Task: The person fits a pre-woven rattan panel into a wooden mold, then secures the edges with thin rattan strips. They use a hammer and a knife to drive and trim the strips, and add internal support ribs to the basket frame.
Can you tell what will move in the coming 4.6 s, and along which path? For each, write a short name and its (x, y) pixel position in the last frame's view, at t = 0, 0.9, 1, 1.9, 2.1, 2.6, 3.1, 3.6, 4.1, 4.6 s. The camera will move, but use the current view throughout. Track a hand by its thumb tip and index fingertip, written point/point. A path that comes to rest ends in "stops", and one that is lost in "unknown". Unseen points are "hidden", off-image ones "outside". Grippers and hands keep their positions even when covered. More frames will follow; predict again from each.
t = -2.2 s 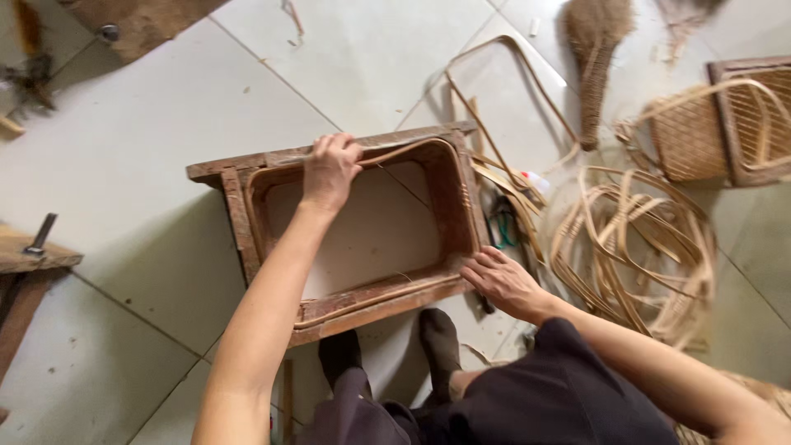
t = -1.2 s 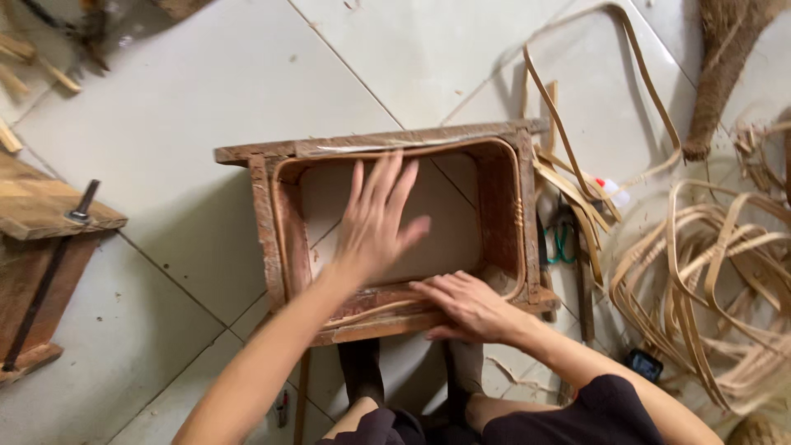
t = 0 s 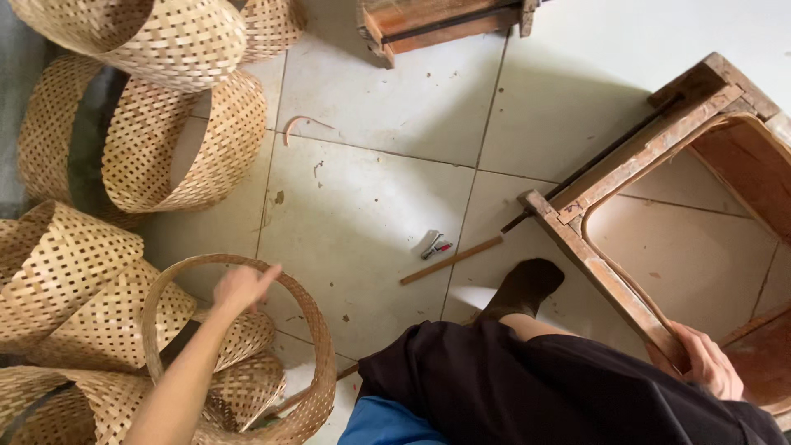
woven rattan panel loop: (253, 352) (585, 55) (764, 38) outside outside outside outside (762, 209) (759, 239) outside
rectangular brown rattan hoop: (704, 260) (729, 267) stops
left hand: (281, 269)/(264, 299) (440, 190)/(457, 154) (526, 197)/(556, 169) (730, 273)/(750, 290) outside outside (636, 21)/(683, 12) (585, 8)/outside (568, 76)/(562, 39) (645, 207)/(646, 149)
right hand: (649, 346)/(671, 324) (656, 346)/(678, 306) (672, 354)/(724, 319) outside outside outside (788, 272)/(790, 254) (730, 228)/(722, 195) (708, 268)/(714, 235) (742, 322)/(760, 288)

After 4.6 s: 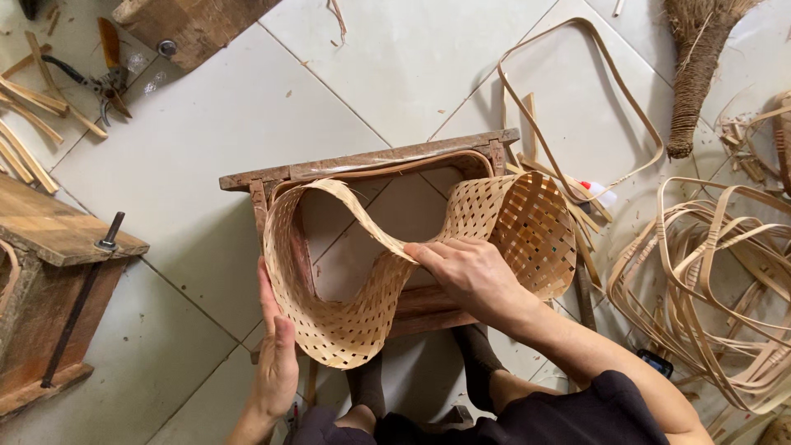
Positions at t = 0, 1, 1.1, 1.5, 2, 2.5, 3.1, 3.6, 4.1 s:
woven rattan panel loop: (402, 262) (383, 253) (384, 253) (387, 241) (384, 245) (387, 251) (385, 241) (387, 244) (392, 253)
left hand: (281, 319)/(259, 264) (309, 241)/(285, 248) (313, 245)/(284, 251) (363, 263)/(341, 212) (360, 252)/(360, 237) (362, 261)/(367, 249) (376, 238)/(378, 230) (388, 264)/(385, 257) (296, 214)/(275, 162)
right hand: (434, 266)/(412, 243) (373, 248)/(376, 244) (374, 248)/(376, 243) (373, 252)/(378, 240) (379, 253)/(378, 240) (501, 276)/(502, 238) (482, 247)/(479, 225) (470, 246)/(470, 213) (395, 224)/(387, 220)

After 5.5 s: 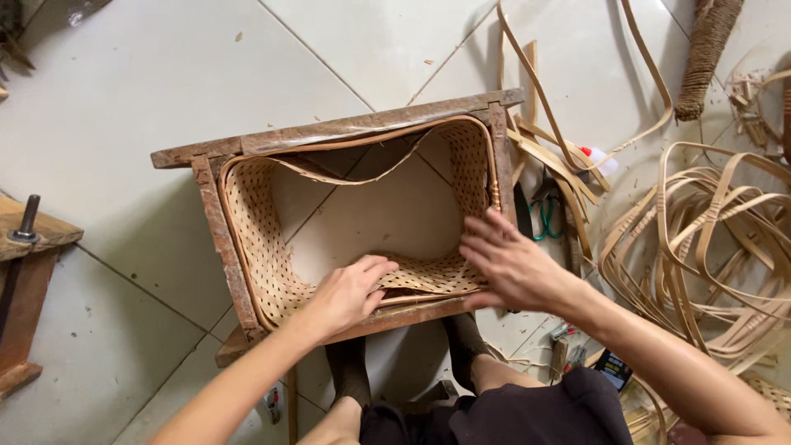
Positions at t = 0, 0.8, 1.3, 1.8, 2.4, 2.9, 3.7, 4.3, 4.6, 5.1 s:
woven rattan panel loop: (358, 229) (360, 227) (370, 232) (379, 226) (372, 226) (363, 231) (364, 230) (377, 227) stops
left hand: (380, 293)/(390, 265) (390, 232)/(378, 183) (369, 156)/(351, 110) (415, 331)/(400, 269) (402, 332)/(406, 285) (395, 332)/(402, 287) (396, 332)/(393, 282) (246, 173)/(237, 133) (386, 334)/(374, 266) (384, 335)/(385, 286)
right hand: (465, 308)/(465, 243) (471, 324)/(466, 275) (353, 172)/(345, 162) (377, 265)/(364, 262) (382, 265)/(363, 247) (476, 123)/(456, 84) (366, 269)/(353, 272) (366, 266)/(353, 268) (367, 267)/(357, 265) (369, 272)/(353, 275)

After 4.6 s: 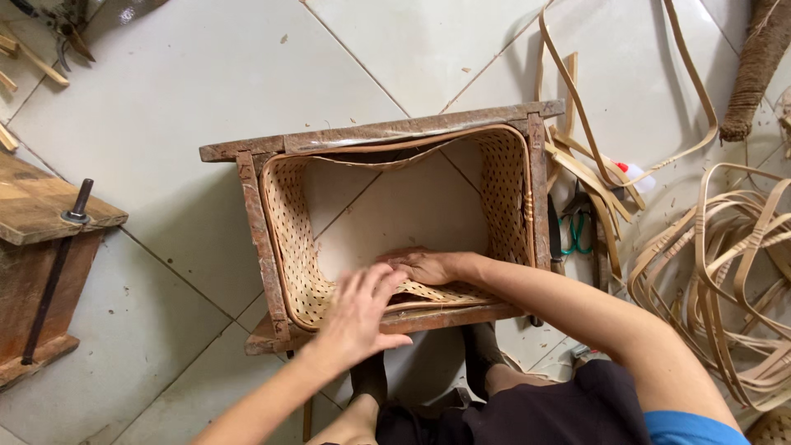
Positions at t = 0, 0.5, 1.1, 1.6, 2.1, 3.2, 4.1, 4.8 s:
left hand: (406, 337)/(398, 270) (403, 339)/(407, 290) (414, 241)/(395, 205) (382, 184)/(374, 186) (415, 347)/(417, 286) (421, 323)/(420, 260) (420, 166)/(396, 117) (402, 161)/(399, 118)
right hand: (389, 269)/(378, 267) (391, 275)/(375, 276) (497, 157)/(514, 105) (521, 136)/(506, 91) (390, 267)/(382, 261) (502, 312)/(498, 277) (376, 184)/(365, 180) (369, 168)/(358, 156)

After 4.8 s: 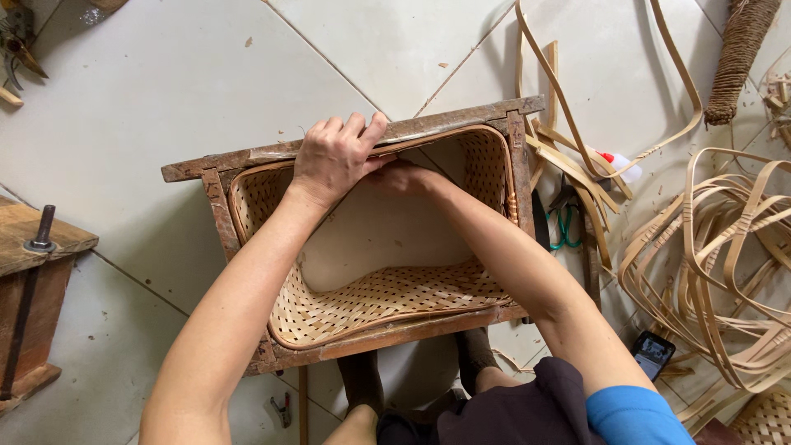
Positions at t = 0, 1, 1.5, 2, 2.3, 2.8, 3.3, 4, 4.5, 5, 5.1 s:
bent pale rattan strip: (608, 78) (608, 78) (621, 50) (635, 14) (238, 106) (406, 208) (397, 242) (380, 224) stops
left hand: (383, 163)/(376, 120) (365, 132)/(375, 120) (467, 383)/(479, 309) (508, 402)/(526, 364) (451, 223)/(464, 152) (429, 283)/(439, 265) (431, 289)/(430, 281) (396, 276)/(397, 269) (388, 265)/(395, 259) (408, 218)/(436, 199) (458, 229)/(470, 193)
right hand: (350, 171)/(338, 158) (368, 303)/(355, 292) (563, 114)/(561, 105) (603, 114)/(607, 115) (464, 237)/(466, 225) (642, 90)/(576, 58) (452, 163)/(446, 155) (467, 152)/(482, 154) (496, 140)/(475, 127) (482, 145)/(486, 132) (487, 144)/(488, 131)

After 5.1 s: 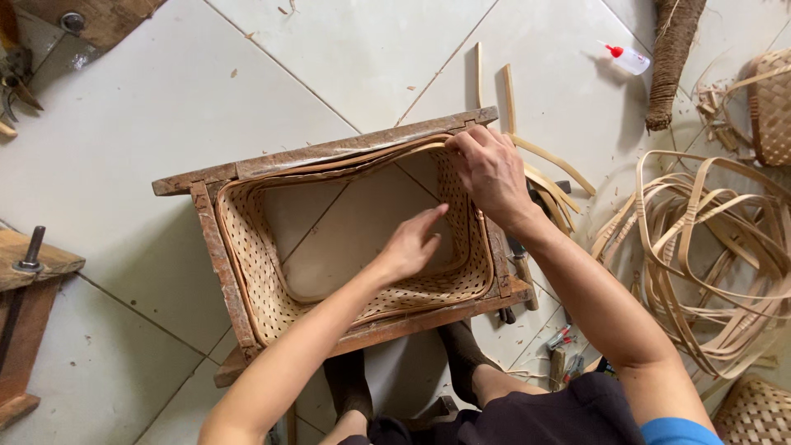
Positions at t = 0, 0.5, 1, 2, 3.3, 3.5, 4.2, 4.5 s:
left hand: (436, 237)/(445, 203) (450, 234)/(460, 201) (322, 207)/(321, 187) (323, 181)/(323, 202) (338, 306)/(365, 301) (346, 308)/(364, 303) (357, 329)/(360, 316) (363, 334)/(364, 315)
right hand: (454, 155)/(454, 143) (456, 164)/(450, 150) (466, 210)/(449, 181) (389, 285)/(379, 283) (390, 300)/(378, 300) (388, 304)/(381, 302) (395, 327)/(374, 307) (397, 336)/(371, 313)

